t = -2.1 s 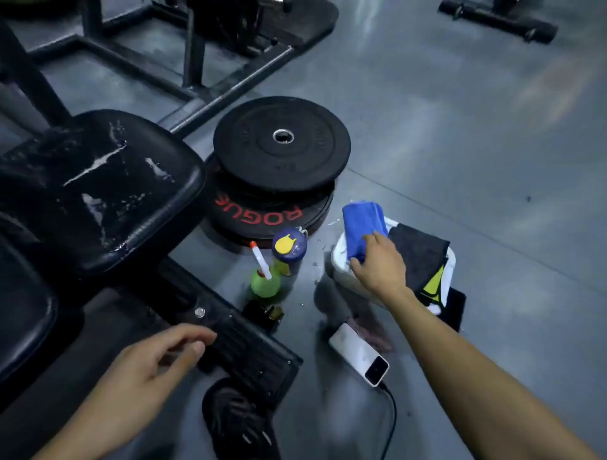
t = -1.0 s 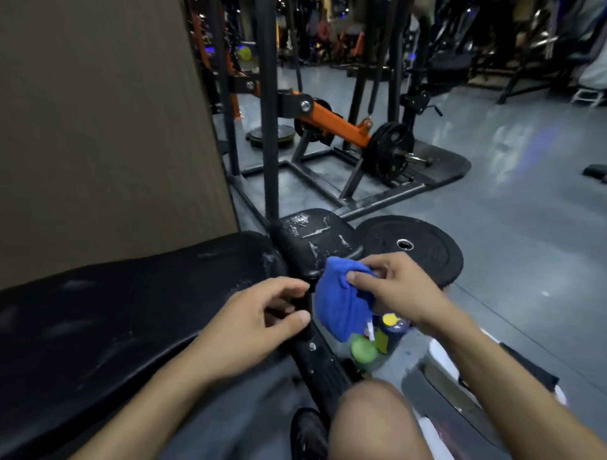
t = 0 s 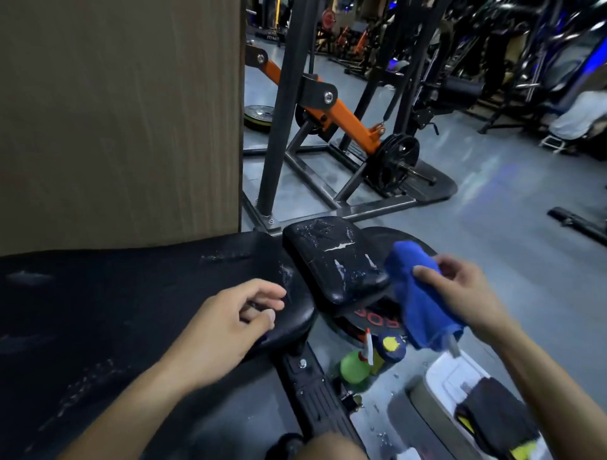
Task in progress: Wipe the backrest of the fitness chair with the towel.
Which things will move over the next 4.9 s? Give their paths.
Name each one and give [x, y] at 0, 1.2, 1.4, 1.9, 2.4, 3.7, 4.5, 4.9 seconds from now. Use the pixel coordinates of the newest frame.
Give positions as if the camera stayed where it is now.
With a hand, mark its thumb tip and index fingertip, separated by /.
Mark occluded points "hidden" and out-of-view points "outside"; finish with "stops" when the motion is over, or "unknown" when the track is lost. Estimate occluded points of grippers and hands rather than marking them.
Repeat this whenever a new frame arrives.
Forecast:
blue microfiber towel: [420, 296] [357, 248] [306, 276] [336, 250] [292, 257] [235, 318] [57, 407] [99, 362]
left hand: [267, 315]/[286, 302] [243, 303]/[259, 298] [248, 297]/[265, 296] [221, 295]/[238, 292] [207, 297]/[226, 293] [90, 441]/[114, 433] outside outside
right hand: [413, 271]/[421, 278] [358, 238]/[369, 223] [305, 291]/[303, 258] [333, 242]/[341, 224] [291, 256]/[286, 233] [250, 328]/[245, 294] [52, 426]/[82, 360] [82, 381]/[125, 323]

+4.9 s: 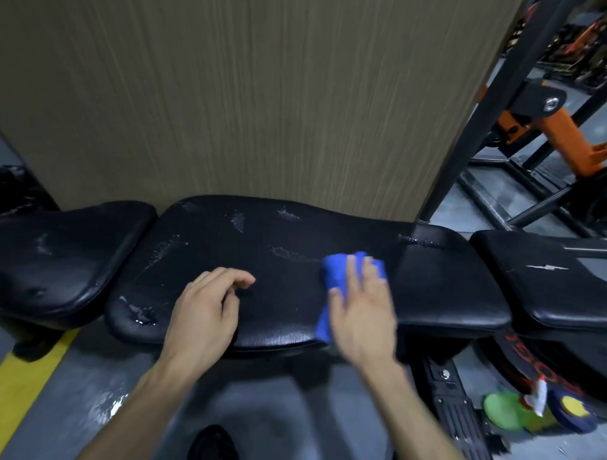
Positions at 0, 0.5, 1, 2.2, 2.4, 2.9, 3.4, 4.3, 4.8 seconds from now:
blue microfiber towel: [343, 283] [394, 274] [430, 269] [376, 265] [431, 237] [409, 256] [450, 291] [324, 224] [298, 224]
left hand: [226, 297]/[251, 284] [237, 302]/[263, 296] [289, 293]/[305, 287] [310, 267]/[324, 272] [305, 278]/[322, 279] [291, 299]/[305, 300] [283, 328]/[306, 303] [268, 329]/[289, 324] [270, 331]/[289, 324]
right hand: [338, 289]/[359, 264] [395, 277]/[410, 259] [432, 270]/[446, 253] [383, 267]/[373, 240] [434, 230]/[438, 223] [409, 255]/[416, 234] [459, 290]/[463, 265] [328, 218]/[328, 207] [300, 216]/[296, 203]

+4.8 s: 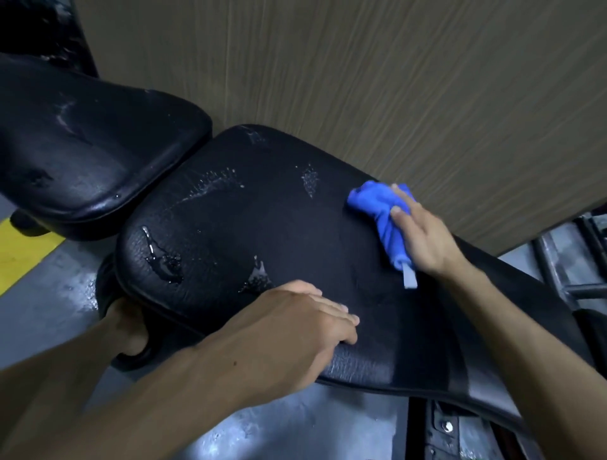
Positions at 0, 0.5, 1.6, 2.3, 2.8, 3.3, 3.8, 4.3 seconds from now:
blue microfiber towel: [385, 215] [405, 220] [153, 258] [98, 269] [193, 225] [285, 167] [171, 153] [170, 145]
left hand: [324, 354]/[350, 355] [281, 305]/[306, 304] [34, 184]/[81, 183] [36, 59]/[84, 76] [139, 60]/[169, 85] [139, 45]/[162, 66] [99, 42]/[117, 53] outside
right hand: [395, 209]/[391, 188] [415, 213]/[420, 196] [155, 251]/[175, 200] [97, 285]/[86, 224] [200, 233]/[203, 187] [287, 164]/[297, 150] [168, 156]/[188, 133] [166, 140]/[185, 133]

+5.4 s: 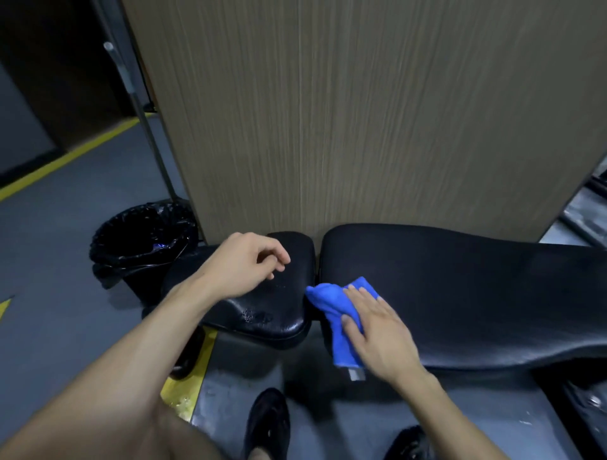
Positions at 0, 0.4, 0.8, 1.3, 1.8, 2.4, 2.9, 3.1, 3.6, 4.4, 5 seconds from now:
blue microfiber towel: [340, 313] [345, 307] [268, 283] [210, 280] [170, 287] [158, 290] [157, 295] [154, 293] [217, 246] [218, 266] [270, 232]
left hand: [271, 258]/[287, 267] [230, 280]/[243, 282] [188, 253]/[200, 255] [156, 260]/[166, 255] [146, 253]/[155, 254] [128, 256]/[143, 258] [124, 253]/[139, 254] [124, 248]/[140, 250] [129, 244]/[143, 244] [162, 240]/[175, 240] [175, 243]/[189, 244]
right hand: [348, 316]/[348, 290] [347, 311]/[357, 288] [268, 288]/[276, 264] [213, 289]/[227, 262] [167, 300]/[175, 268] [154, 300]/[161, 273] [155, 300]/[156, 279] [152, 287]/[154, 275] [218, 234]/[231, 234] [227, 254]/[229, 239] [279, 224]/[289, 227]

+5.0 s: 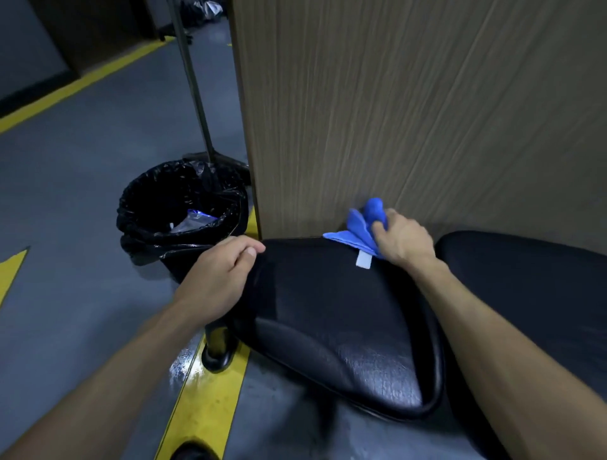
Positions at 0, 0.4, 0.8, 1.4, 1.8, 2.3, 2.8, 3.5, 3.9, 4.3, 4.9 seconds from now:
blue microfiber towel: [360, 230] [357, 259] [387, 317] [381, 270] [384, 237] [387, 287] [383, 256] [386, 307] [385, 265] [389, 241] [269, 245]
left hand: [249, 246]/[265, 248] [278, 241]/[293, 244] [283, 242]/[299, 247] [296, 244]/[311, 250] [295, 246]/[309, 251] [302, 245]/[314, 251] [296, 246]/[309, 251] [301, 268]/[315, 271] [290, 255]/[304, 261] [262, 254]/[275, 253] [246, 274]/[248, 254]
right hand: [380, 224]/[386, 225] [378, 249]/[375, 234] [418, 326]/[427, 295] [420, 321]/[423, 313] [410, 242]/[413, 239] [423, 297]/[431, 271] [414, 256]/[414, 246] [425, 324]/[413, 309] [413, 262]/[417, 254] [392, 230]/[398, 238] [274, 229]/[289, 234]

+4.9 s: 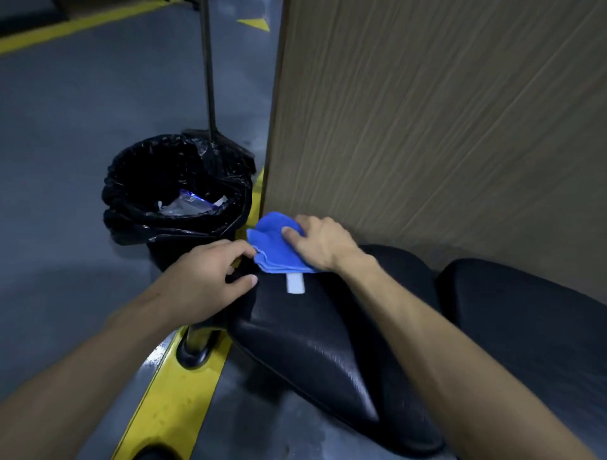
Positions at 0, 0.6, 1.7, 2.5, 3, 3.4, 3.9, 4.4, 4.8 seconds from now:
blue microfiber towel: [279, 246] [253, 253] [217, 328] [219, 314] [360, 425] [266, 345] [313, 403] [411, 458] [414, 459]
left hand: [257, 277]/[261, 255] [226, 293]/[219, 292] [128, 333]/[163, 314] [123, 397]/[157, 384] [225, 358]/[244, 318] [197, 352]/[244, 315] [198, 350]/[242, 305] [261, 356]/[298, 313] [319, 368]/[350, 333]
right hand: [288, 231]/[300, 236] [264, 235]/[277, 234] [216, 338]/[216, 311] [207, 311]/[216, 262] [364, 447]/[381, 382] [248, 354]/[259, 301] [321, 411]/[315, 351] outside/[453, 444] outside/[415, 428]

